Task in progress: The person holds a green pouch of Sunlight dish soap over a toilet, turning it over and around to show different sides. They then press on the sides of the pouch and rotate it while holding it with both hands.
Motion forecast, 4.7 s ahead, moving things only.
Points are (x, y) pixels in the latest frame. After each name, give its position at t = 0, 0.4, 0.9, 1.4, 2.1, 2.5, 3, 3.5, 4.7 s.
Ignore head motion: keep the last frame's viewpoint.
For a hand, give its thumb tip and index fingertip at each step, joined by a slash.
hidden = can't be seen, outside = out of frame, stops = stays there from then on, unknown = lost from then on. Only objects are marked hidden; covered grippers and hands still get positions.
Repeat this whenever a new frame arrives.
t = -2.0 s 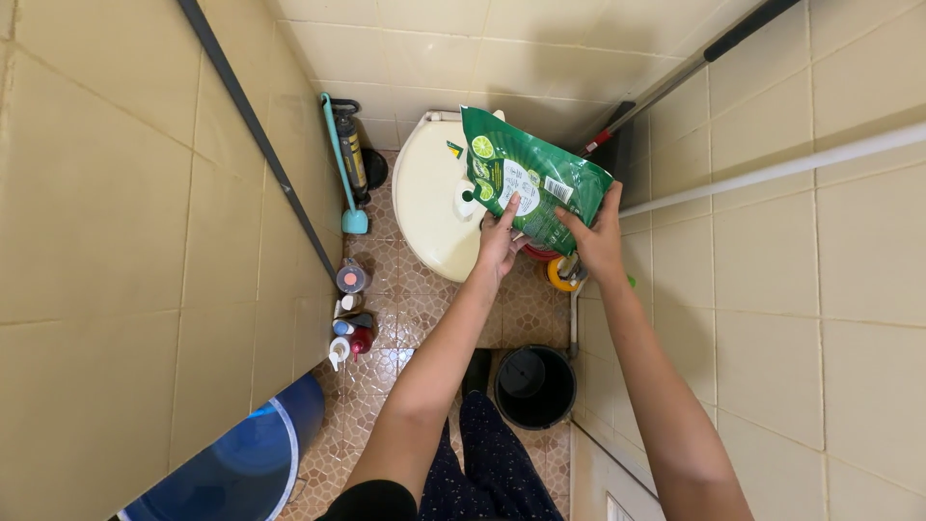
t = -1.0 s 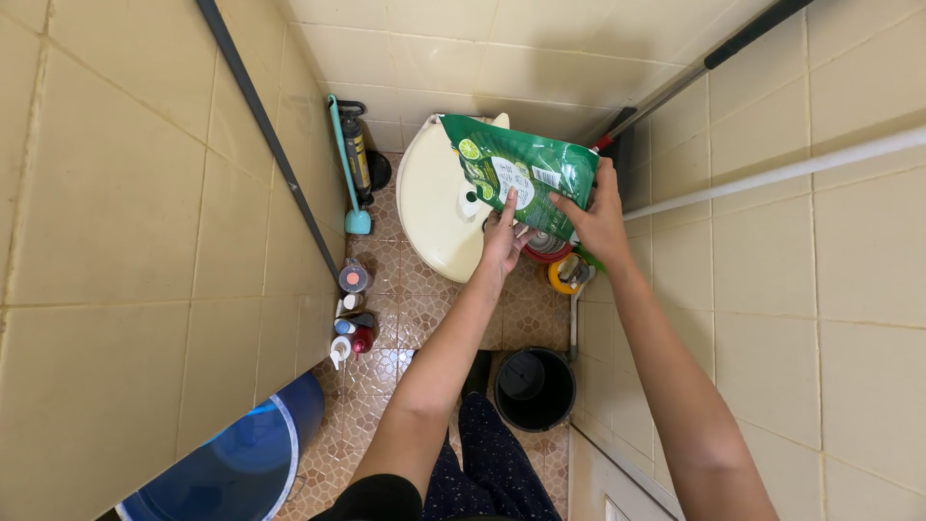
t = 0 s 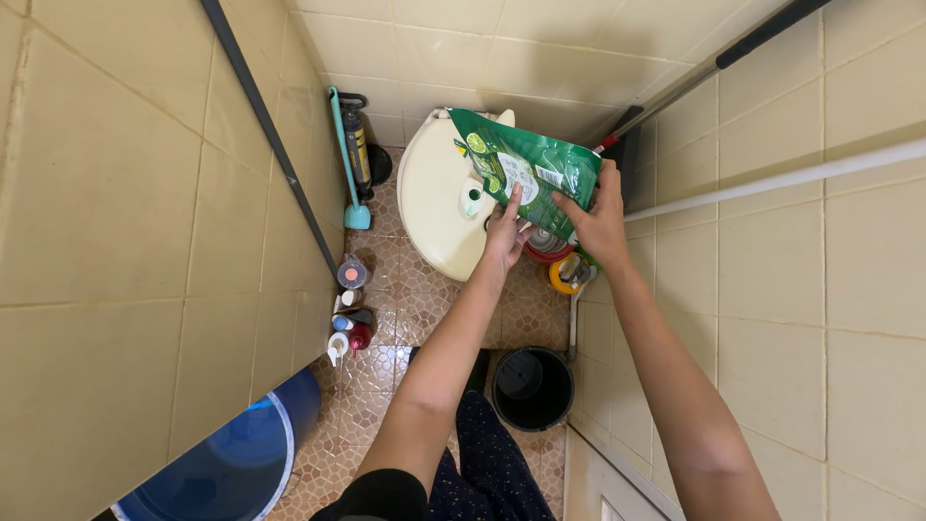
left hand: (516, 187)/(517, 190) (514, 186)/(518, 190) (510, 185)/(520, 191) (507, 188)/(518, 193) (490, 215)/(496, 216) (448, 219)/(453, 210) (469, 261)/(445, 229) (469, 270)/(446, 228) (460, 264)/(438, 223)
right hand: (556, 194)/(585, 167) (554, 191)/(581, 162) (548, 190)/(573, 156) (549, 189)/(577, 159) (551, 198)/(577, 174) (551, 203)/(577, 180) (550, 205)/(577, 184) stops

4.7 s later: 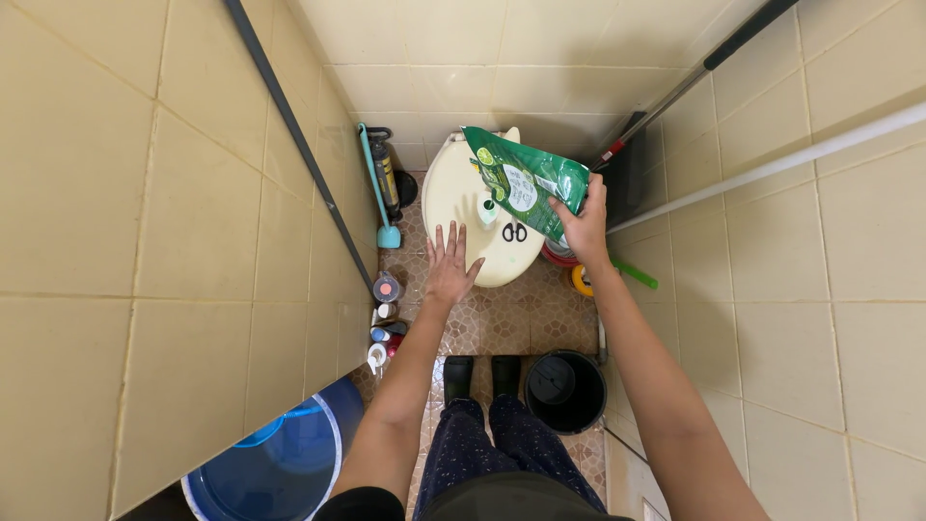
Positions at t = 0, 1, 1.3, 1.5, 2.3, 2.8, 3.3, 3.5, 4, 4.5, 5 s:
left hand: (483, 259)/(461, 225) (483, 272)/(460, 239) (482, 277)/(460, 243) (481, 279)/(458, 245) (477, 281)/(454, 246) (479, 284)/(455, 250) (479, 281)/(454, 245) stops

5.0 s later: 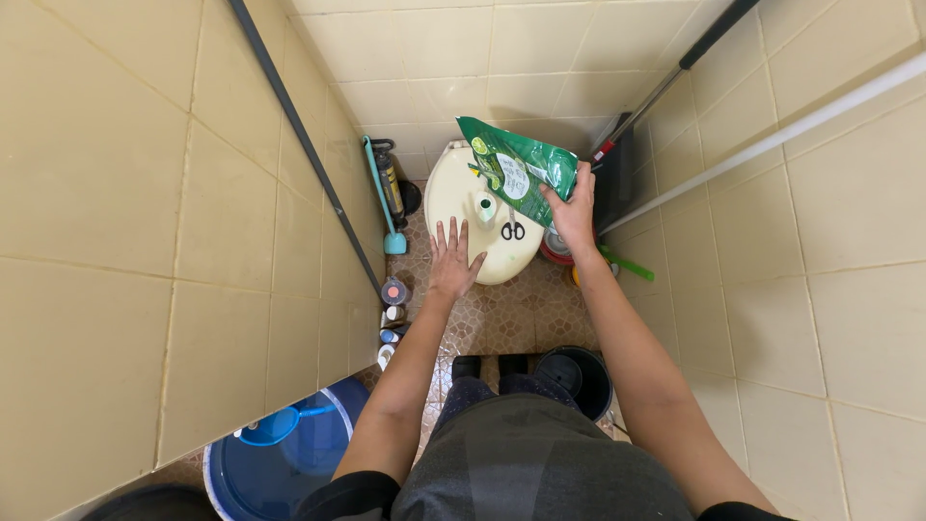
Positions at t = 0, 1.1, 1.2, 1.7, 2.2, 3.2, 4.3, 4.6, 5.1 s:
right hand: (544, 186)/(566, 165) (541, 188)/(565, 167) (540, 189)/(563, 168) (541, 186)/(565, 166) (541, 189)/(564, 167) (539, 190)/(561, 167) (537, 195)/(557, 172) (535, 195)/(554, 172) (530, 192)/(546, 169)

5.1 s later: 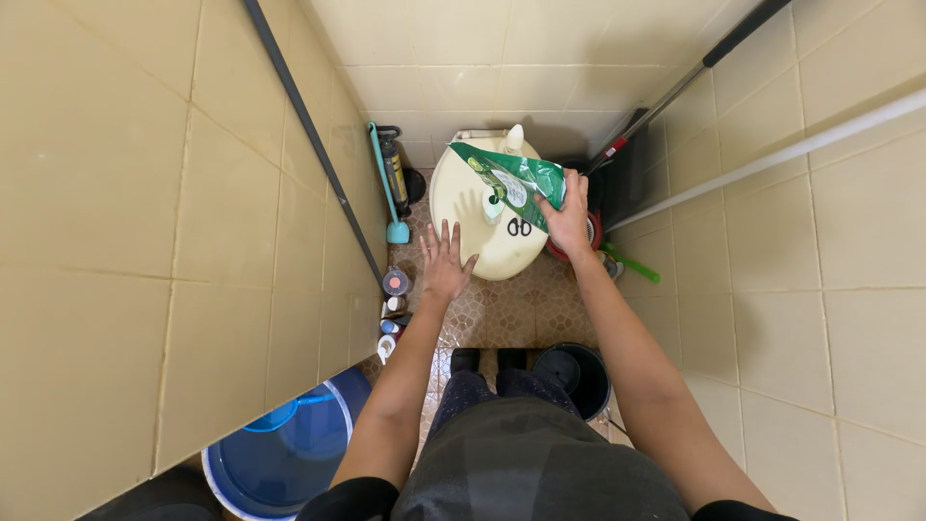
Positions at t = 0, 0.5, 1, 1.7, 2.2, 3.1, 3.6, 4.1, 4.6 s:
green Sunlight dish soap pouch: (515, 181) (512, 176) (512, 175) (515, 177) (519, 180) (552, 182) (595, 176) (563, 187) (572, 219)
left hand: (477, 256)/(454, 223) (476, 254)/(454, 222) (474, 255)/(452, 224) (473, 259)/(451, 228) (475, 261)/(453, 230) (470, 267)/(445, 239) (517, 264)/(483, 224) (528, 253)/(526, 227) (528, 283)/(530, 231)
right hand: (538, 197)/(557, 174) (535, 191)/(554, 168) (535, 192)/(554, 168) (535, 194)/(555, 172) (539, 197)/(559, 173) (581, 208)/(595, 206) (609, 221)/(589, 206) (600, 250)/(600, 209) (554, 274)/(558, 244)

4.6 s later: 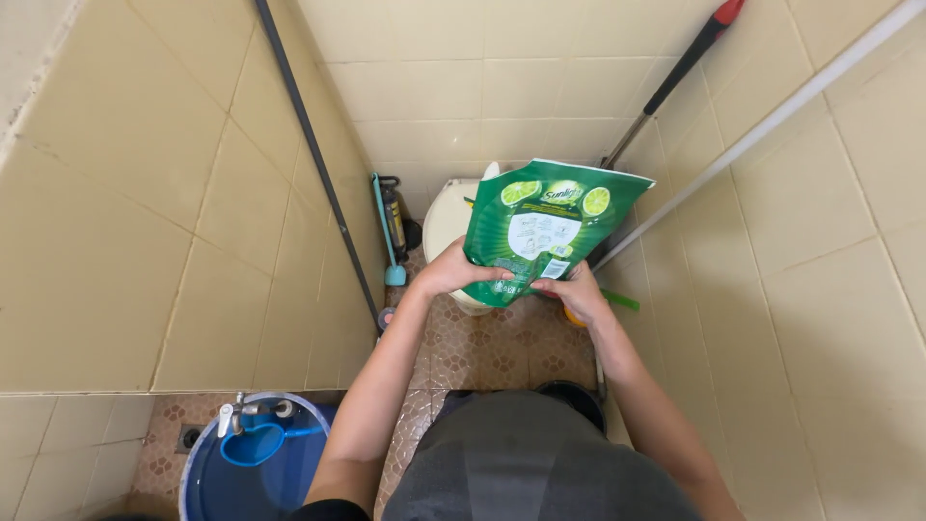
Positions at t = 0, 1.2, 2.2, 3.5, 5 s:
green Sunlight dish soap pouch: (546, 230) (542, 176) (528, 197) (550, 204) (556, 236)
left hand: (509, 278)/(510, 238) (500, 242)/(496, 246) (456, 276)/(464, 261) (508, 266)/(511, 239) (544, 252)/(543, 248)
right hand: (535, 283)/(537, 259) (519, 248)/(524, 230) (519, 268)/(517, 245) (544, 266)/(548, 245) (555, 259)/(559, 247)

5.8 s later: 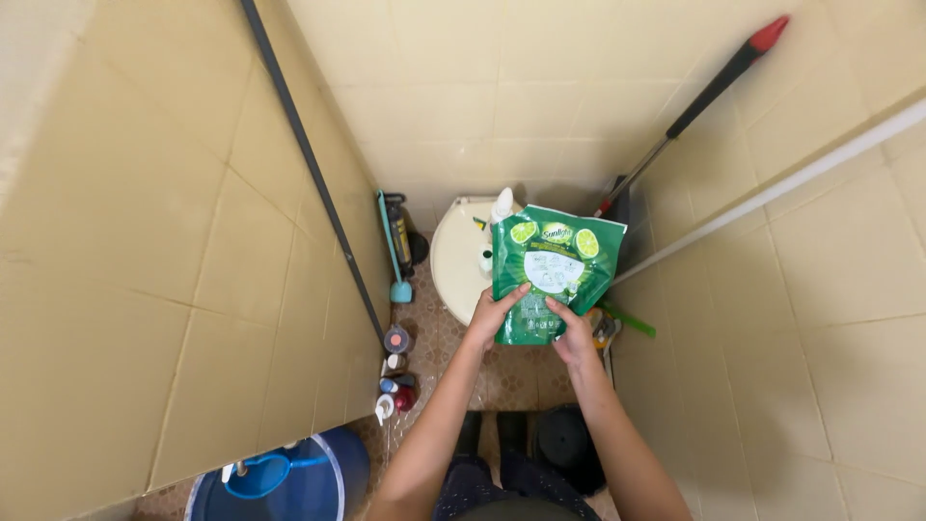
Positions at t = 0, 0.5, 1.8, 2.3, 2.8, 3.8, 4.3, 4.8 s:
green Sunlight dish soap pouch: (553, 271) (551, 275) (551, 251) (545, 281) (546, 282) (543, 294) (540, 292) (539, 287)
left hand: (525, 287)/(529, 285) (523, 295)/(526, 291) (510, 291)/(514, 285) (517, 307)/(520, 299) (533, 309)/(530, 293) (528, 286)/(515, 281) stops
right hand: (550, 301)/(549, 284) (548, 306)/(549, 287) (545, 292)/(546, 268) (543, 316)/(544, 293) stops

